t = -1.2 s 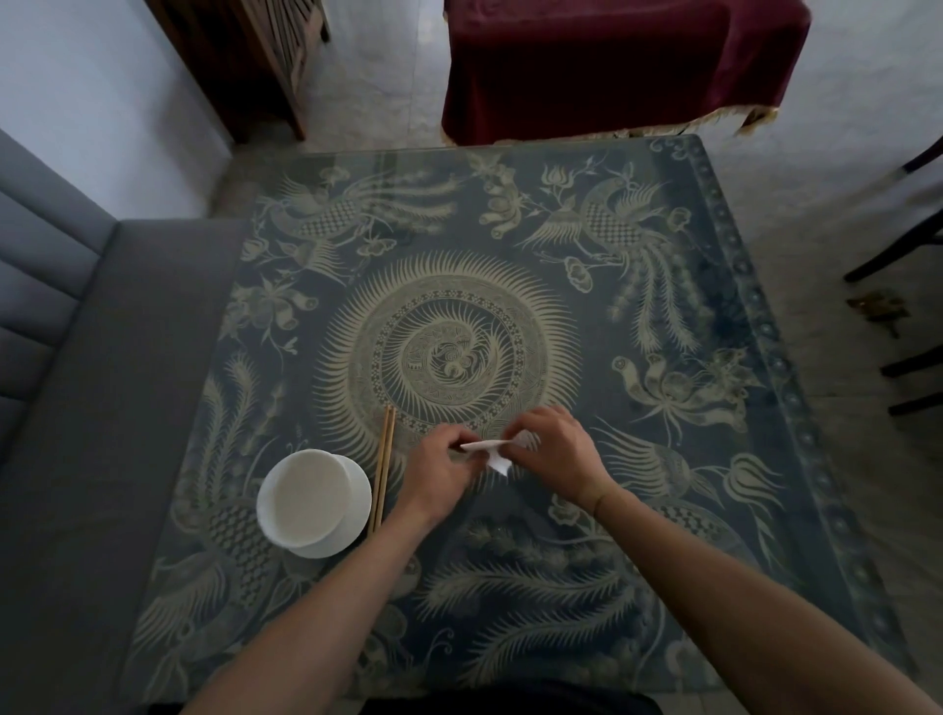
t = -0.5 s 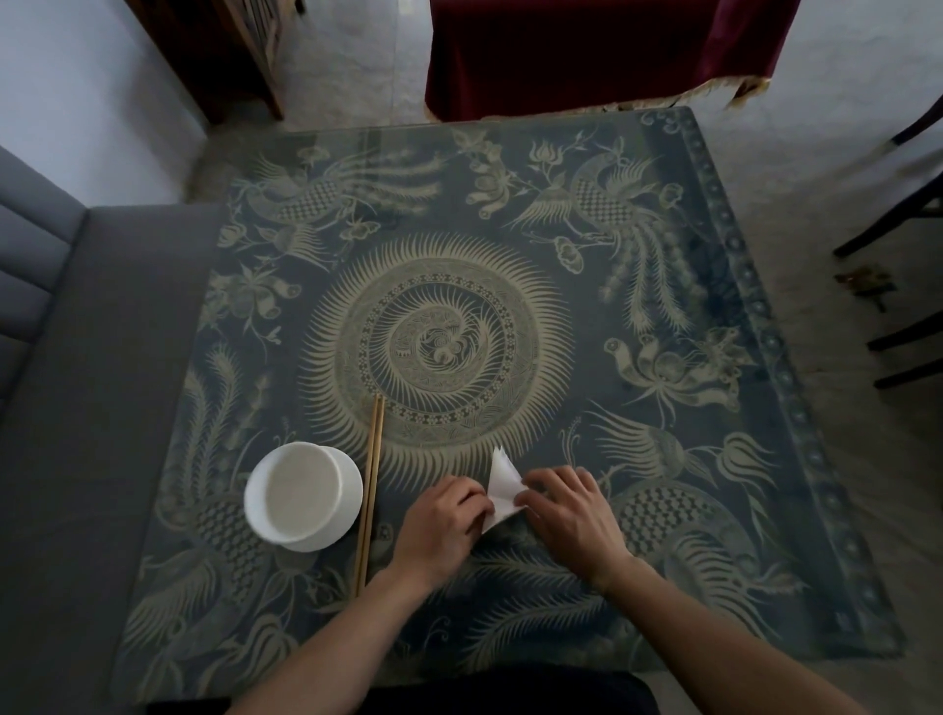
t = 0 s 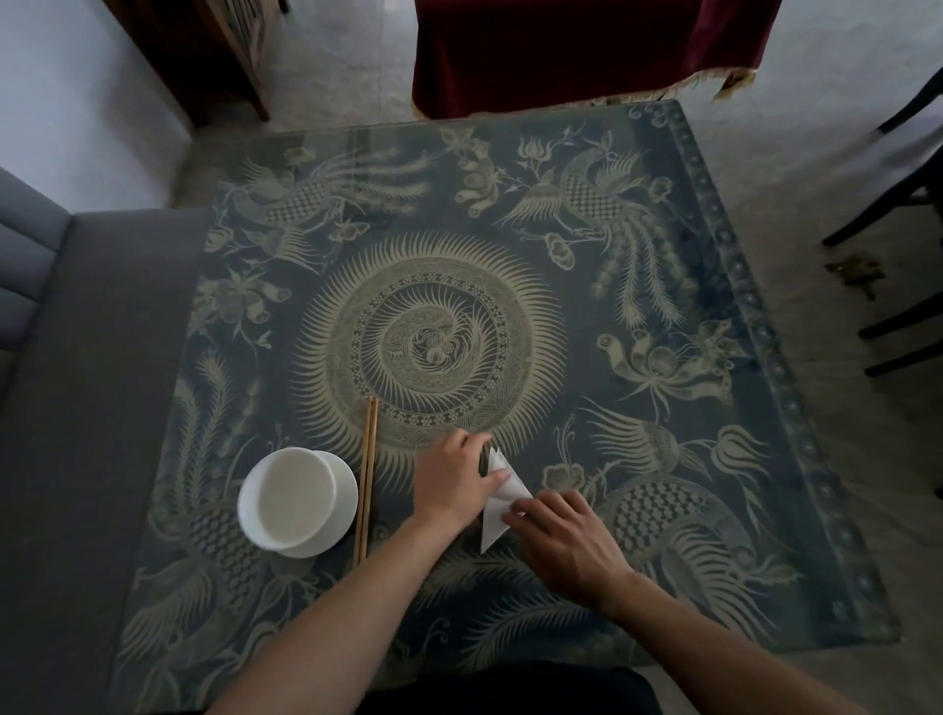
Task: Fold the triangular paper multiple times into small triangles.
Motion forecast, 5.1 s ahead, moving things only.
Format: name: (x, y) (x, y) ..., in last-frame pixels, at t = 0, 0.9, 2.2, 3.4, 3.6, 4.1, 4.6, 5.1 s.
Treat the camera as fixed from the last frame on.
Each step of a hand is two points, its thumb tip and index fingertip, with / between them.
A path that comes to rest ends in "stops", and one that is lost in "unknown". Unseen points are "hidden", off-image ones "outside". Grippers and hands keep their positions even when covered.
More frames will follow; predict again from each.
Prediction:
white folded paper napkin: (501, 497) (502, 504) (507, 523) (504, 523) (503, 521) (492, 533) (501, 523) (500, 523)
left hand: (507, 466)/(486, 436) (497, 489)/(502, 463) (484, 557)/(492, 539) (489, 573)/(491, 511) (479, 578)/(484, 516) (481, 585)/(486, 514) (476, 590)/(486, 519) (462, 600)/(496, 539)
right hand: (523, 542)/(510, 517) (526, 551)/(512, 517) (542, 574)/(523, 533) (521, 589)/(494, 536) (521, 586)/(495, 535) (504, 589)/(497, 514) (534, 581)/(522, 524) (537, 585)/(518, 526)

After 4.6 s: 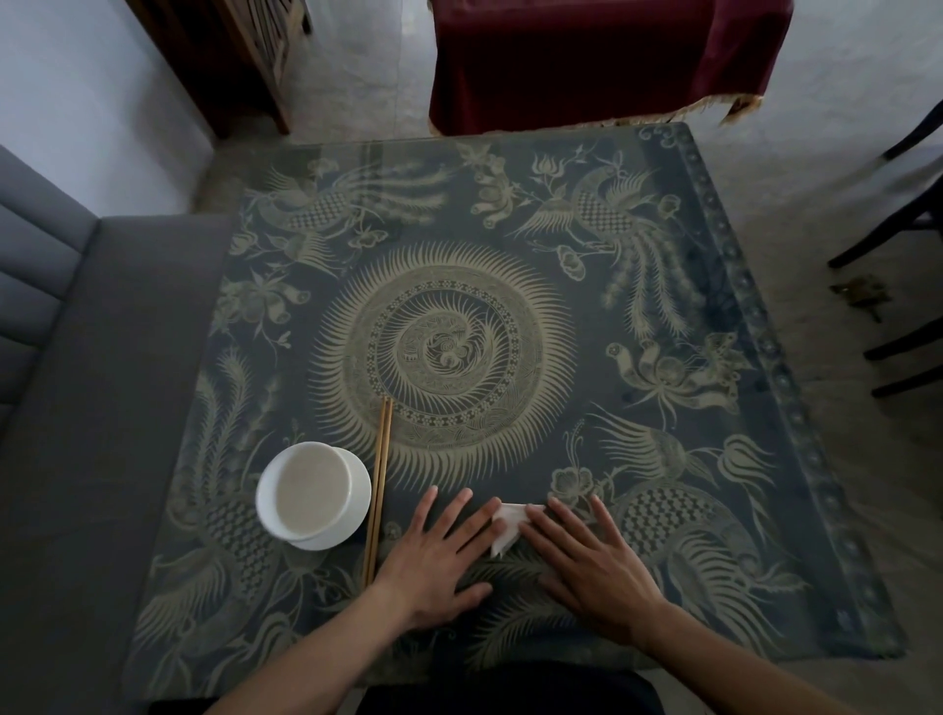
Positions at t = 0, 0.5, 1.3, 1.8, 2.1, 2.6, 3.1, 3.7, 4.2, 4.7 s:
white folded paper napkin: (510, 523) (509, 522) (511, 526) (511, 526) (506, 532) (496, 518) (452, 493) (423, 507) (409, 495) (408, 496)
left hand: (485, 587)/(496, 519) (470, 597)/(505, 538) (510, 510)/(501, 489) (508, 512)/(493, 502) (501, 512)/(499, 499) (495, 498)/(489, 499) (447, 479)/(435, 449) (418, 501)/(417, 507) (404, 509)/(398, 488) (411, 521)/(408, 498)
right hand: (541, 581)/(531, 525) (544, 585)/(526, 526) (522, 511)/(528, 480) (511, 511)/(528, 498) (519, 517)/(524, 513) (490, 508)/(501, 503) (463, 481)/(471, 485) (440, 506)/(446, 511) (425, 496)/(432, 507) (418, 490)/(438, 501)

